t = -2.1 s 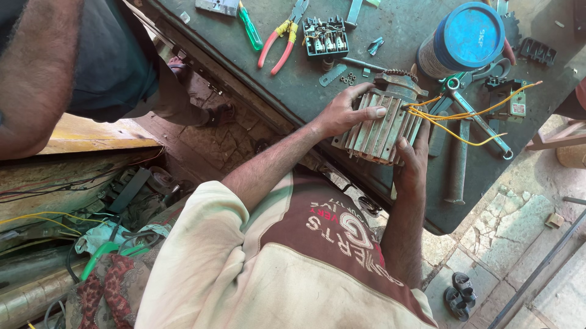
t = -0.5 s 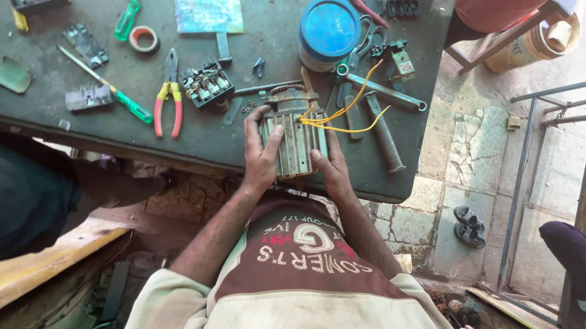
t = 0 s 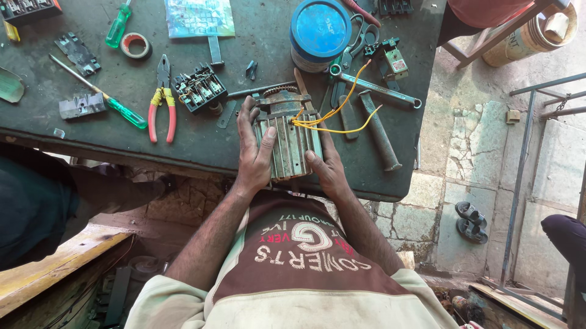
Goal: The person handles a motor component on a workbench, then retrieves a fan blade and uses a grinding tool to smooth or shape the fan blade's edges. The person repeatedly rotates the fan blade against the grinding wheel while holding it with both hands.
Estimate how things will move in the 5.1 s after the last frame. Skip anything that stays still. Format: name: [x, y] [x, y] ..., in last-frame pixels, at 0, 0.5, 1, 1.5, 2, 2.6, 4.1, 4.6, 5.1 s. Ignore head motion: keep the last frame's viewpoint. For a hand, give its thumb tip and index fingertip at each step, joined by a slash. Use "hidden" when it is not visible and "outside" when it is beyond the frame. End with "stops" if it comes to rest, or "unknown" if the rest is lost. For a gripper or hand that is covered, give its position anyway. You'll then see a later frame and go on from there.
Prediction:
finned electric motor with yellow wires: [288, 139] [287, 137] [287, 135] [286, 133] [292, 120] [291, 122] [288, 130] [290, 123] [290, 123]
left hand: [271, 130]/[248, 99] [270, 127]/[247, 99] [270, 127]/[249, 102] [272, 125]/[252, 99] [276, 116]/[252, 89] [274, 118]/[250, 93] [271, 122]/[249, 90] [276, 115]/[252, 84] [277, 115]/[254, 84]
right hand: [309, 153]/[318, 120] [308, 150]/[317, 118] [310, 150]/[320, 118] [312, 147]/[321, 117] [313, 138]/[317, 103] [313, 142]/[317, 108] [313, 145]/[309, 106] [316, 138]/[308, 100] [316, 139]/[308, 100]

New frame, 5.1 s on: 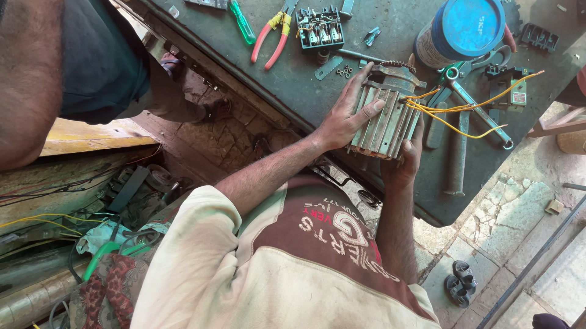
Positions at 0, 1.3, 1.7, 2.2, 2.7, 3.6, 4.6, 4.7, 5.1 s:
finned electric motor with yellow wires: [385, 117] [376, 120] [374, 121] [375, 119] [374, 119] [375, 115] [375, 114] [373, 114] [381, 113]
left hand: [379, 104]/[368, 65] [369, 105]/[362, 67] [368, 105]/[361, 68] [368, 104]/[361, 67] [367, 105]/[360, 68] [369, 103]/[363, 61] stops
right hand: [409, 143]/[413, 104] [398, 148]/[407, 110] [396, 147]/[405, 113] [397, 146]/[405, 111] [396, 146]/[405, 111] [403, 132]/[404, 101] [402, 126]/[409, 96] [405, 129]/[414, 102] [385, 169]/[381, 169]

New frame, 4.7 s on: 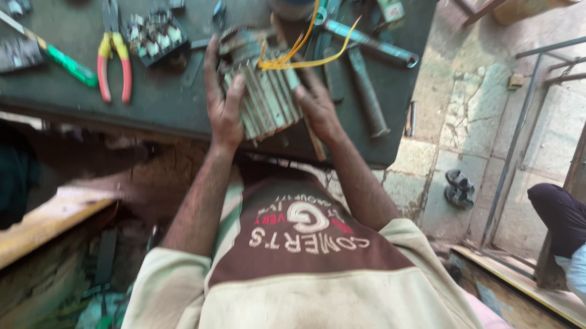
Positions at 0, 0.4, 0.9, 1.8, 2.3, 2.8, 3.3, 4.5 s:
finned electric motor with yellow wires: [260, 91] [262, 89] [262, 98] [240, 99] [240, 99] hidden hidden hidden
left hand: [239, 81]/[213, 43] [242, 82]/[216, 45] [204, 109]/[182, 69] [200, 141]/[194, 114] [346, 230]/[363, 220] [352, 224]/[351, 215] [399, 323]/[396, 317] outside
right hand: [298, 91]/[298, 59] [297, 141]/[297, 140] [297, 133]/[283, 149] [308, 166]/[276, 172] [328, 269]/[316, 269] [311, 327]/[302, 318] outside outside

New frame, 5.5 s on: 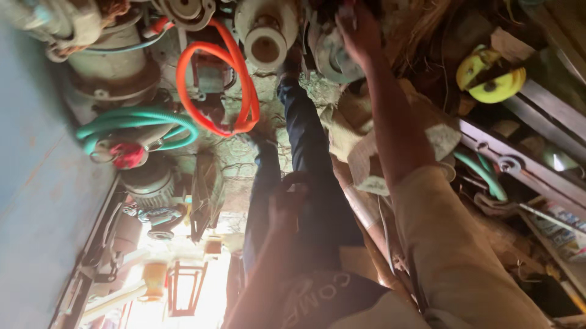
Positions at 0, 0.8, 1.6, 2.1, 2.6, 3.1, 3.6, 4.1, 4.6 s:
white plastic fan blade: hidden hidden hidden hidden hidden [341, 93] [309, 281] [248, 318] outside
teal metal fan cover: hidden hidden hidden hidden hidden [341, 99] [308, 281] [247, 316] outside
left hand: [301, 189]/[304, 181] [332, 132]/[353, 121] [332, 141]/[348, 126] [333, 136]/[347, 121] [330, 136]/[342, 127] [227, 226]/[234, 196] [290, 242]/[294, 219] [325, 298]/[331, 290] [301, 304]/[303, 300]

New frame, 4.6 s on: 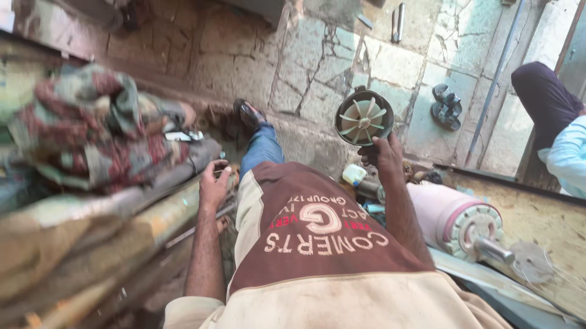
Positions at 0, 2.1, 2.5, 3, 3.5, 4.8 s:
white plastic fan blade: [363, 120] hidden hidden outside stops
teal metal fan cover: [363, 122] outside outside outside outside outside
dark round motor end cap: [363, 113] outside outside outside outside outside
left hand: [229, 164]/[225, 160] outside outside outside outside outside
right hand: [377, 136]/[374, 129] outside outside outside outside outside

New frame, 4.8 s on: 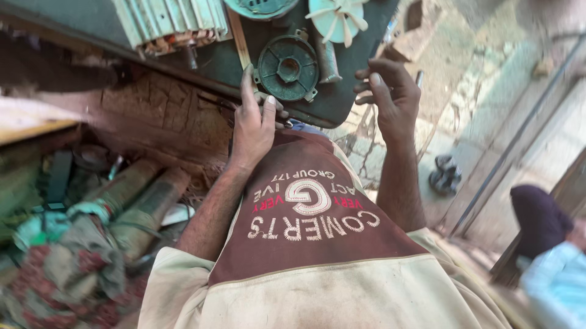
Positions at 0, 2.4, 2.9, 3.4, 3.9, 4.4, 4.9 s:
dark round motor end cap: [288, 69] [288, 69] [288, 69] [288, 69] [256, 95] [265, 113] hidden
small strip of sandpaper: hidden [162, 151] [222, 142] [275, 128] [332, 138] hidden hidden
left hand: [271, 97]/[248, 65] [156, 171]/[160, 162] [225, 157]/[221, 155] [280, 148]/[281, 143] [240, 81]/[222, 74] [255, 106]/[245, 92] [259, 103]/[250, 94]
right hand: [374, 75]/[372, 62] [232, 189]/[235, 177] unknown

